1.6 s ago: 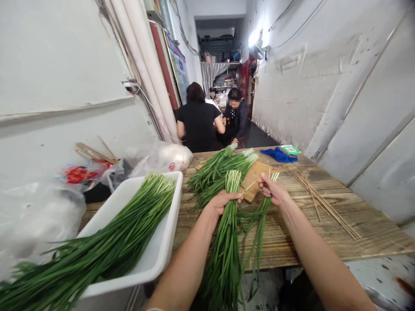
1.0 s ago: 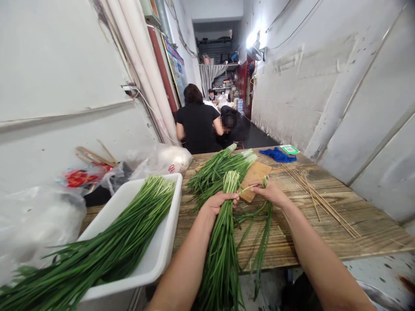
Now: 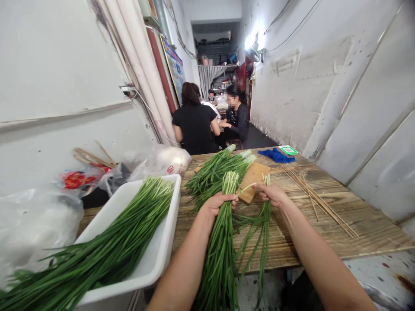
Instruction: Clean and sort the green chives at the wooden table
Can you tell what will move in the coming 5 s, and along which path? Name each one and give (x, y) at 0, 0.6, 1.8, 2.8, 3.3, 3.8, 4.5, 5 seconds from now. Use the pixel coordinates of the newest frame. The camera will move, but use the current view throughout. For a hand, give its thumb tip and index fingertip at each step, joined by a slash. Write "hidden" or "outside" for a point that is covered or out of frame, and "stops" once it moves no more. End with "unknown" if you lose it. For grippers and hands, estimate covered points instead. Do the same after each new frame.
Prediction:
small bunch of chives: (261, 232) (260, 230) (256, 232) (258, 230) (262, 229) (261, 226) (268, 231) (256, 225)
left hand: (238, 198)/(237, 195) (241, 199)/(240, 197) (243, 202)/(247, 199) (243, 198)/(243, 199) (242, 198)/(241, 198) (241, 197)/(239, 198) stops

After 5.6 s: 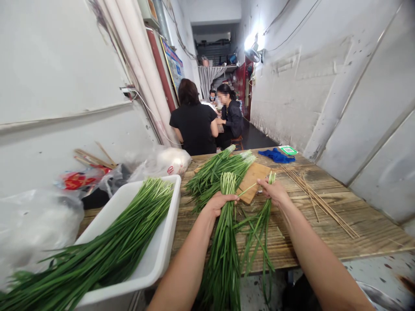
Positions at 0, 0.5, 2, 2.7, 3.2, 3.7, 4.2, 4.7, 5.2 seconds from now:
large bunch of chives: (224, 238) (224, 238) (227, 241) (231, 240) (229, 244) (230, 244) (232, 238) (228, 239) (228, 239)
small bunch of chives: (261, 226) (262, 227) (256, 236) (273, 153) (293, 124) (297, 146) (258, 236) (257, 235) (260, 240)
right hand: (256, 179)/(262, 185) (256, 181)/(257, 186) (252, 178)/(251, 182) (270, 102)/(269, 114) (288, 85)/(283, 98) (308, 90)/(302, 98) (245, 184)/(248, 187) (253, 180)/(260, 181) (244, 188)/(250, 192)

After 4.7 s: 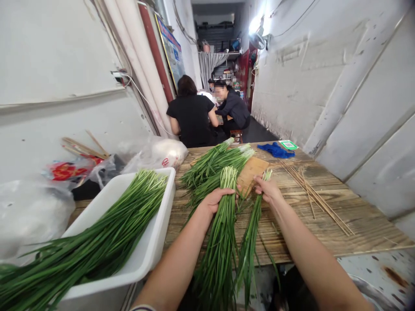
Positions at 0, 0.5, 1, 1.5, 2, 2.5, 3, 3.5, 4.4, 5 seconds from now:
small bunch of chives: (252, 230) (254, 236) (254, 237) (254, 234) (255, 234) (259, 229) (263, 229) (261, 233) (266, 233) (266, 233)
right hand: (250, 175)/(258, 176) (240, 184)/(246, 187) (240, 187)/(247, 188) (252, 176)/(260, 180) (242, 183)/(248, 184) (255, 175)/(259, 174) (243, 190)/(245, 190) (241, 182)/(246, 184) (246, 187)/(247, 189) (244, 186)/(248, 188)

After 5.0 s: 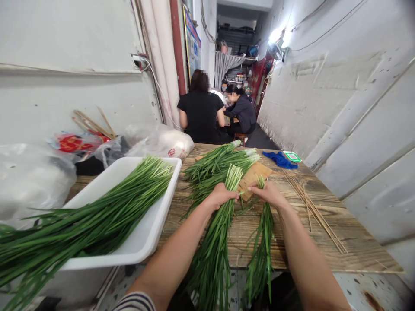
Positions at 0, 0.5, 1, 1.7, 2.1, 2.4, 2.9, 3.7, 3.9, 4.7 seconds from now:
small bunch of chives: (263, 237) (264, 237) (265, 234) (266, 233) (268, 233) (262, 237) (252, 238) stops
right hand: (248, 188)/(251, 191) (249, 185)/(257, 189) (255, 181)/(264, 185) (262, 179)/(266, 183) (261, 181)/(261, 180) (246, 183)/(249, 187) (244, 181)/(249, 187) (244, 181)/(248, 188) (244, 181)/(249, 188) (246, 182)/(253, 186)

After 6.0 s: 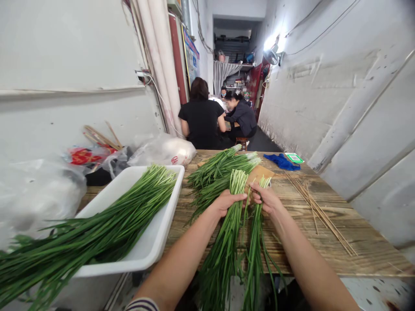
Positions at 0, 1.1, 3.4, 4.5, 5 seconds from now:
small bunch of chives: (255, 238) (252, 229) (253, 241) (259, 239) (257, 230)
right hand: (250, 183)/(255, 188) (259, 178)/(266, 184) (250, 183)/(254, 189) (253, 181)/(258, 186) (264, 179)/(268, 179)

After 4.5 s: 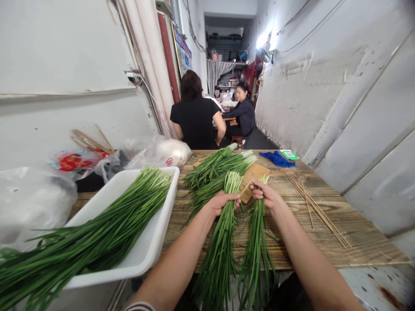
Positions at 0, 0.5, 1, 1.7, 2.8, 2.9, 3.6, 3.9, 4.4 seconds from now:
small bunch of chives: (257, 237) (254, 227) (254, 236) (255, 235) (258, 233) (258, 232) (258, 237) (255, 225) (253, 230)
right hand: (249, 180)/(253, 184) (260, 177)/(264, 177) (244, 183)/(252, 188) (245, 185)/(250, 189) (248, 183)/(253, 190) (254, 179)/(258, 184) (243, 187)/(247, 191) (256, 175)/(260, 180) (253, 176)/(257, 181)

